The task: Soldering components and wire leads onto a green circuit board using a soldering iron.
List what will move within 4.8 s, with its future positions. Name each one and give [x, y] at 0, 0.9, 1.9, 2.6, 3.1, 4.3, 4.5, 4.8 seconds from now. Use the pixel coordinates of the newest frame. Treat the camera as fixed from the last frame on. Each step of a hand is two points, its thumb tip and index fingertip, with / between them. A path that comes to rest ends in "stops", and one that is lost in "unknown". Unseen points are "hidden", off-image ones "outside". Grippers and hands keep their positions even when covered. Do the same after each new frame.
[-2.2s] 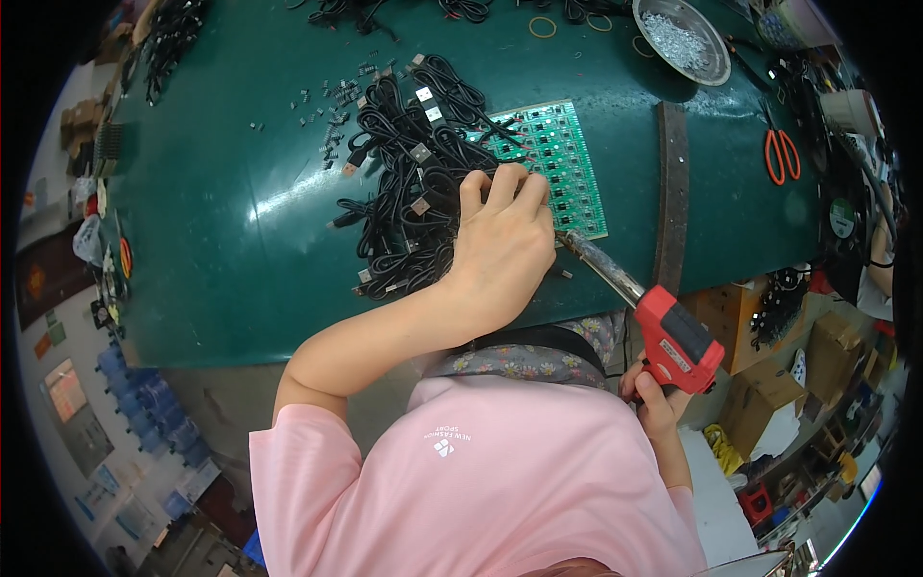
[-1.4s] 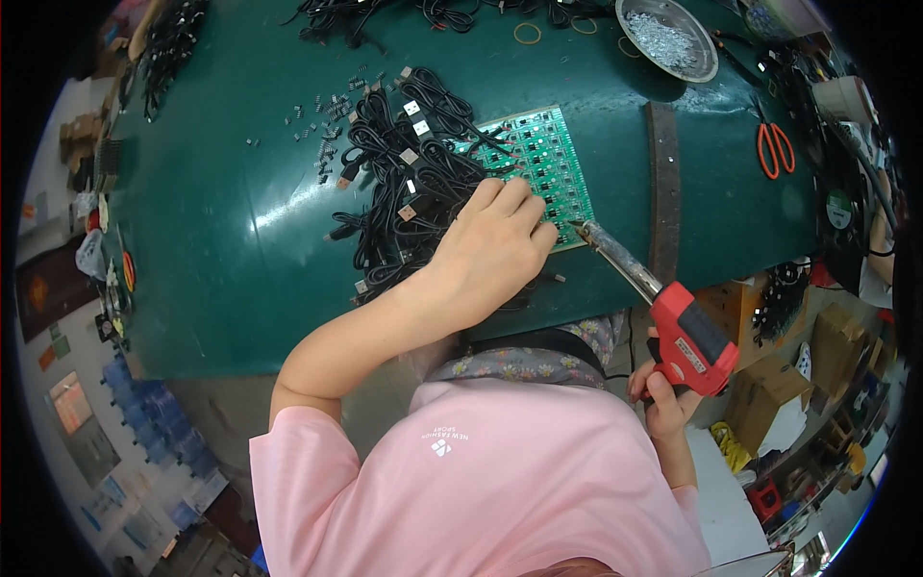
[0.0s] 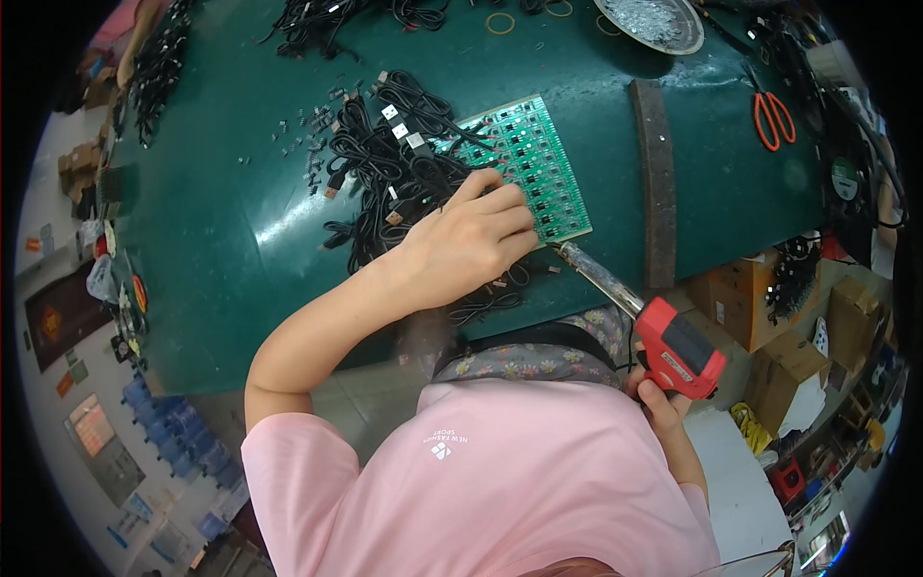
red soldering gun: [674, 343] [668, 337] [676, 338] [756, 265] [753, 213] [758, 177] [765, 171] [705, 109]
bundled black USB cable: hidden hidden hidden hidden hidden outside outside [503, 141]
left hand: [508, 253]/[526, 238] [507, 251]/[531, 239] [509, 255]/[530, 239] [514, 258]/[526, 241] [510, 285]/[531, 256] outside outside [568, 150]/[568, 150]
right hand: [640, 383]/[641, 353] [633, 377]/[635, 349] [643, 379]/[649, 343] [734, 313]/[707, 266] [725, 263]/[694, 217] [720, 227]/[703, 182] [729, 219]/[709, 174] [605, 168]/[643, 116]

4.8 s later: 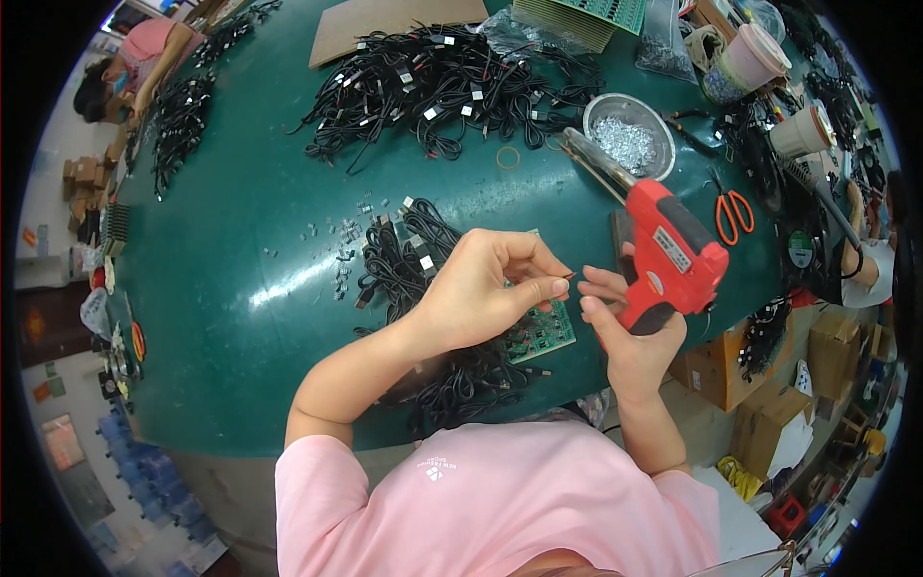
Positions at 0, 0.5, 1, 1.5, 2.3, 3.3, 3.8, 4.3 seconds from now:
red soldering gun: [669, 242] [653, 240] [683, 256] [661, 317] [646, 316] [746, 253] [695, 321] [650, 329]
bundled black USB cable: [512, 278] [515, 294] [438, 218] [438, 239] [440, 243] [440, 241] stops
left hand: [561, 287]/[561, 285] [558, 303]/[556, 292] [448, 179]/[467, 163] [511, 236]/[512, 230] [517, 243]/[514, 233] [516, 242]/[513, 235] [517, 243]/[518, 236] [521, 248]/[519, 241]
right hand: [588, 297]/[620, 251] [575, 301]/[608, 248] [617, 295]/[626, 273] [622, 359]/[633, 326] [612, 355]/[617, 333] [689, 270]/[702, 242] [651, 354]/[659, 320] [615, 364]/[618, 337]

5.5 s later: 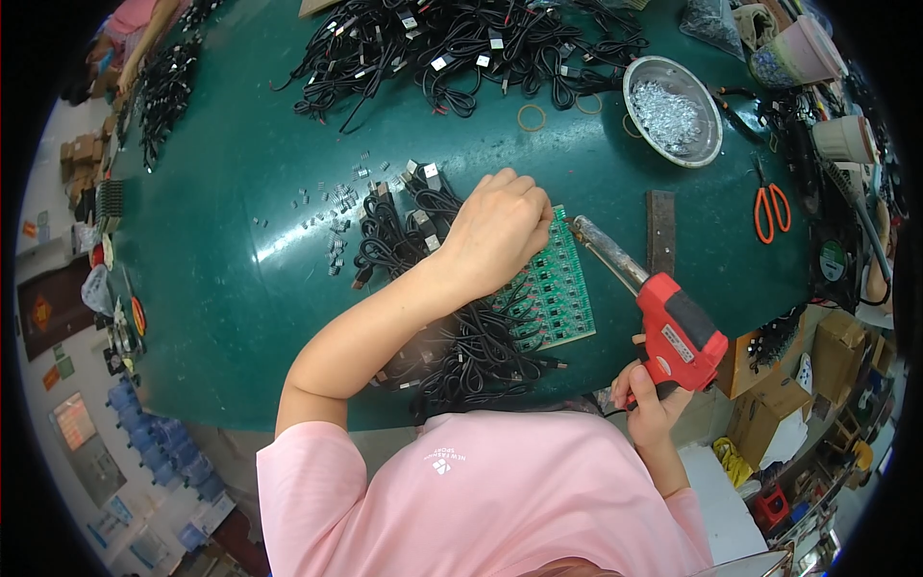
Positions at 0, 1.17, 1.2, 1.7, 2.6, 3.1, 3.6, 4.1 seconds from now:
red soldering gun: [678, 327] [771, 235] [774, 241] [766, 268] [687, 262] [698, 244] [672, 262] [712, 327]
bundled black USB cable: hidden hidden hidden [308, 64] [550, 302] [554, 304] [527, 298] [483, 212]
left hand: [540, 224]/[538, 218] [537, 210]/[535, 191] [533, 199]/[532, 173] [326, 46]/[326, 53] [576, 311]/[580, 304] [583, 314]/[592, 304] [553, 310]/[571, 291] [540, 221]/[539, 213]
right hand: [635, 364]/[641, 333] [734, 262]/[737, 242] [736, 272]/[742, 240] [719, 300]/[732, 264] [607, 316]/[629, 290] [624, 298]/[646, 259] [599, 311]/[609, 300] [673, 363]/[674, 327]

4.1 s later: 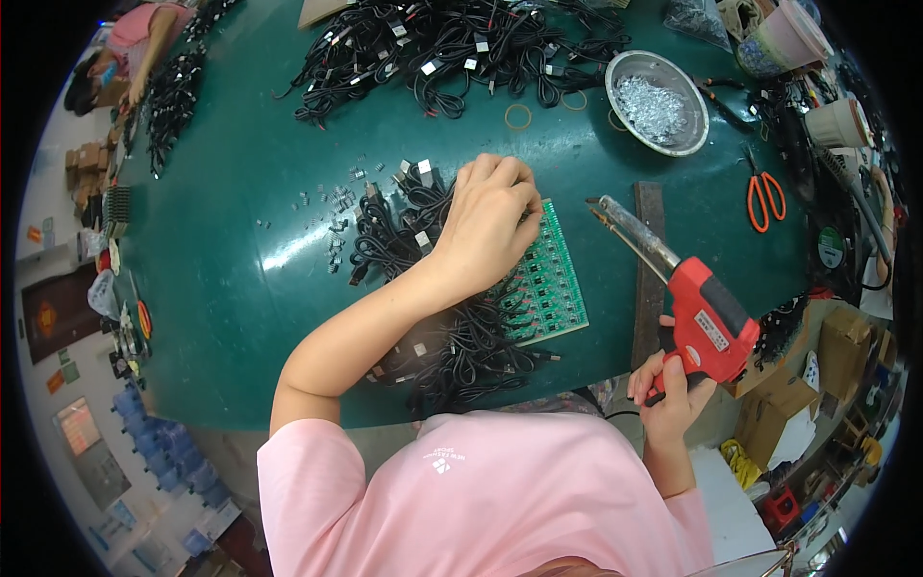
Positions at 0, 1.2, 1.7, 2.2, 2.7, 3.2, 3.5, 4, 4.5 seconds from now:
red soldering gun: [708, 314] [671, 313] [672, 314] [668, 312] [694, 315] [676, 328] [671, 323] [659, 318] [666, 309]
left hand: [532, 216]/[530, 209] [532, 218]/[530, 213] [529, 224]/[529, 218] [529, 226]/[526, 220] [528, 225]/[526, 219] [530, 229]/[530, 223] [530, 223]/[532, 218] [520, 225]/[518, 220] [521, 230]/[526, 229]
right hand: [670, 353]/[670, 317] [642, 348]/[637, 323] [641, 350]/[638, 324] [638, 353]/[642, 326] [659, 355]/[663, 318] [645, 365]/[647, 329] [641, 361]/[640, 328] [632, 351]/[629, 329] [638, 346]/[629, 343]

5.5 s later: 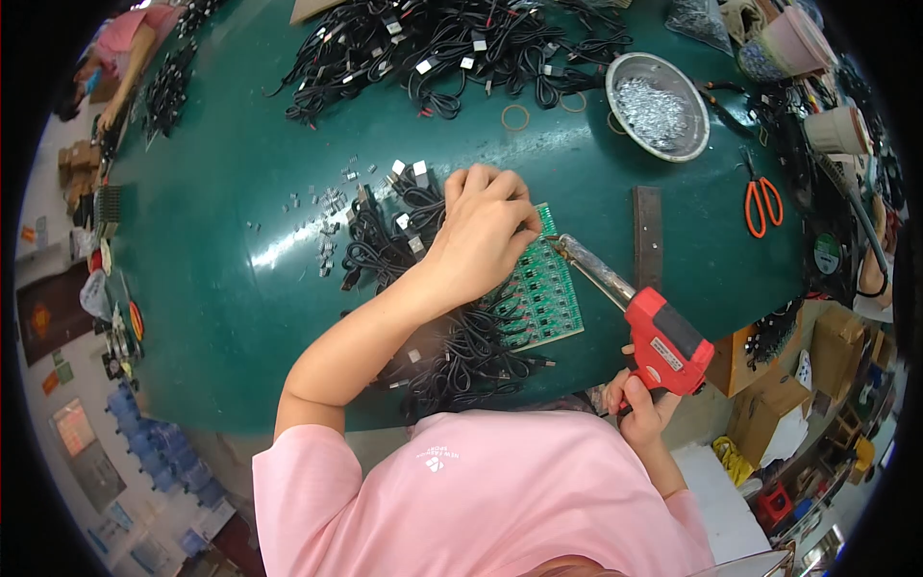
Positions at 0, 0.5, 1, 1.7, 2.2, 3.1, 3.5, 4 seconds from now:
red soldering gun: [665, 338] [663, 340] [659, 340] [743, 308] [746, 222] [679, 298] [655, 317] [674, 333]
bundled black USB cable: [467, 213] [464, 218] [465, 218] [463, 212] [457, 219] [455, 216] [452, 224] [464, 216]
left hand: [528, 233]/[529, 225] [525, 239]/[525, 231] [524, 241]/[525, 230] [524, 232]/[522, 225] [510, 241]/[509, 232] [505, 234]/[505, 225] [503, 243]/[501, 235] [526, 235]/[526, 229]
right hand: [627, 377]/[629, 345] [627, 376]/[629, 347] [624, 378]/[627, 355] [692, 349]/[707, 305] [718, 260]/[702, 262] [657, 339]/[639, 348] [632, 361]/[619, 378] [641, 375]/[636, 343]

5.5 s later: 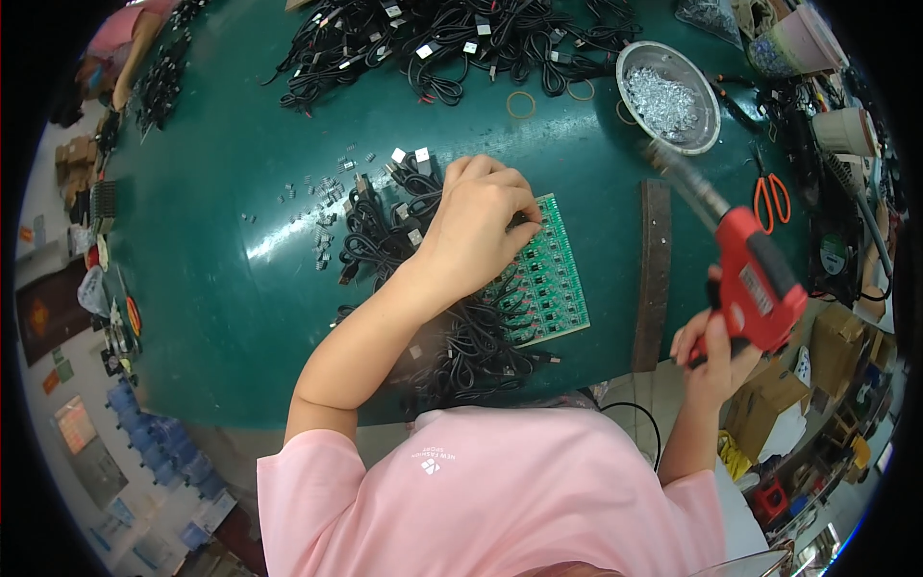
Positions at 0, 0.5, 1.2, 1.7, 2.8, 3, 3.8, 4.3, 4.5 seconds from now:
red soldering gun: [756, 277] [681, 325] [681, 326] [677, 326] [696, 328] [785, 266] [759, 253] [775, 258] [732, 230]
bundled black USB cable: hidden hidden hidden hidden hidden hidden outside outside [544, 217]
left hand: [530, 227]/[528, 219] [533, 226]/[534, 216] [535, 225]/[534, 214] [535, 225]/[534, 214] [541, 223]/[540, 216] [529, 224]/[526, 215] outside outside [584, 204]/[586, 204]
right hand: [713, 311]/[726, 275] [650, 371]/[649, 349] [650, 369]/[648, 335] [644, 370]/[646, 338] [656, 374]/[663, 341] [742, 301]/[749, 260] [728, 291]/[716, 282] [740, 293]/[724, 290] [675, 290]/[688, 248]

